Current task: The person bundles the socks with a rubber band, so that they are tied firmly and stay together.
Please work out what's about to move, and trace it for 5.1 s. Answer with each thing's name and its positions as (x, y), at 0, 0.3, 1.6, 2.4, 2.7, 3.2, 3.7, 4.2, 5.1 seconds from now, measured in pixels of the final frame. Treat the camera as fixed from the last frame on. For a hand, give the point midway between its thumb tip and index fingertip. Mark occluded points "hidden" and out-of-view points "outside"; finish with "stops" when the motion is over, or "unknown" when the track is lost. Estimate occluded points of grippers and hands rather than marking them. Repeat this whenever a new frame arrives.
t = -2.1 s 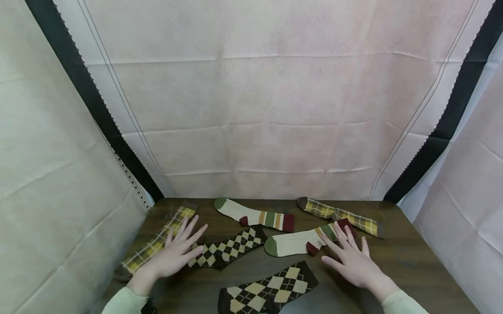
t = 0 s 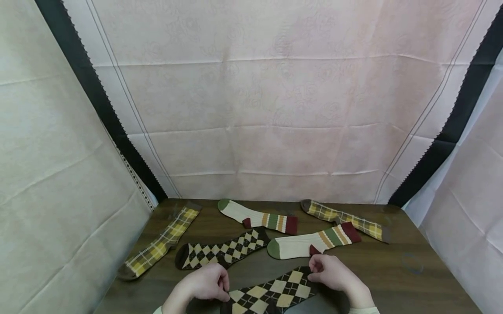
left hand: (225, 296) (225, 300) (218, 273) (226, 274) (227, 273) (227, 273) (223, 264) (197, 244) (181, 239)
right hand: (309, 275) (310, 274) (323, 282) (320, 280) (321, 279) (323, 278) (324, 268) (288, 252) (262, 233)

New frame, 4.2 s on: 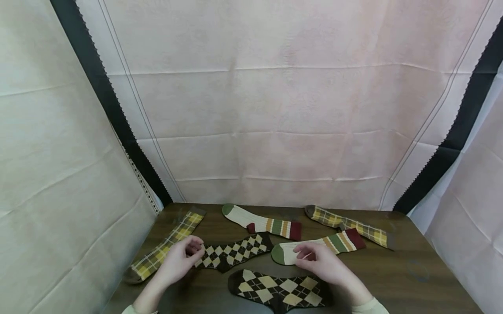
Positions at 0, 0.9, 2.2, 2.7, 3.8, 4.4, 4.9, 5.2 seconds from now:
dark argyle sock: (228, 254) (226, 255) (226, 254) (226, 253) (230, 242) (260, 262) (276, 281) (278, 286)
left hand: (202, 247) (186, 243) (186, 247) (185, 242) (184, 227) (212, 242) (228, 257) (231, 262)
right hand: (293, 257) (267, 237) (264, 238) (265, 239) (275, 239) (310, 252) (325, 266) (329, 270)

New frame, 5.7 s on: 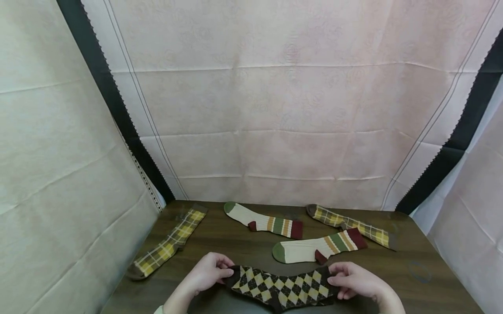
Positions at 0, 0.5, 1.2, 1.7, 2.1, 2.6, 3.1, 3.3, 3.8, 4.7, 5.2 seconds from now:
left hand: (232, 271) (230, 263) (230, 269) (232, 269) (230, 269) (229, 270) (227, 271) (227, 271) (226, 270) (227, 264) (235, 252)
right hand: (327, 278) (329, 286) (325, 283) (326, 284) (322, 287) (322, 283) (321, 281) (322, 282) (322, 281) (321, 279) (319, 266)

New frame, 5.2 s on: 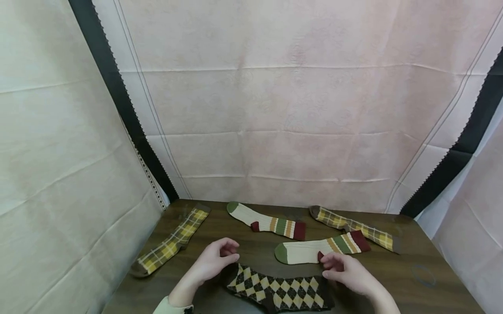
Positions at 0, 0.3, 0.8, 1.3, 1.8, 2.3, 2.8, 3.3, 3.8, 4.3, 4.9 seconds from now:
left hand: (238, 252) (252, 249) (276, 251) (280, 245) (281, 249) (279, 250) (279, 251) (278, 251) (277, 249) (277, 242) (268, 227)
right hand: (321, 268) (328, 258) (357, 242) (363, 240) (363, 243) (364, 248) (364, 248) (362, 243) (362, 244) (363, 240) (362, 238)

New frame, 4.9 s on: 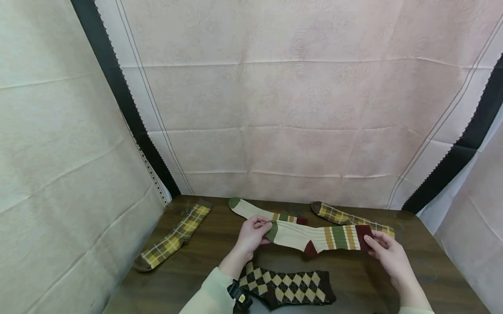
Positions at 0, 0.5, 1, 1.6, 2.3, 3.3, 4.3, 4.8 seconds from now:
cream striped sock with green toe: (314, 239) (298, 251) (288, 265) (277, 282) stops
left hand: (270, 223) (252, 226) (241, 239) (232, 250) (227, 257) (227, 265) stops
right hand: (363, 234) (351, 250) (343, 265) (329, 272) (322, 276) (328, 282) stops

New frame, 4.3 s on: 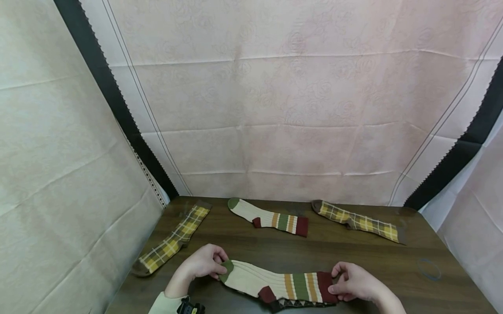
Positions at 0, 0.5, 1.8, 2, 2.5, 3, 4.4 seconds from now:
cream striped sock with green toe: (266, 218) (266, 218) (266, 218) (266, 218) (267, 219) (274, 227) (277, 235)
left hand: (225, 269) (224, 266) (227, 204) (227, 204) (228, 205) (232, 210) (245, 213)
right hand: (331, 283) (332, 281) (308, 227) (305, 224) (303, 228) (307, 239) (306, 250)

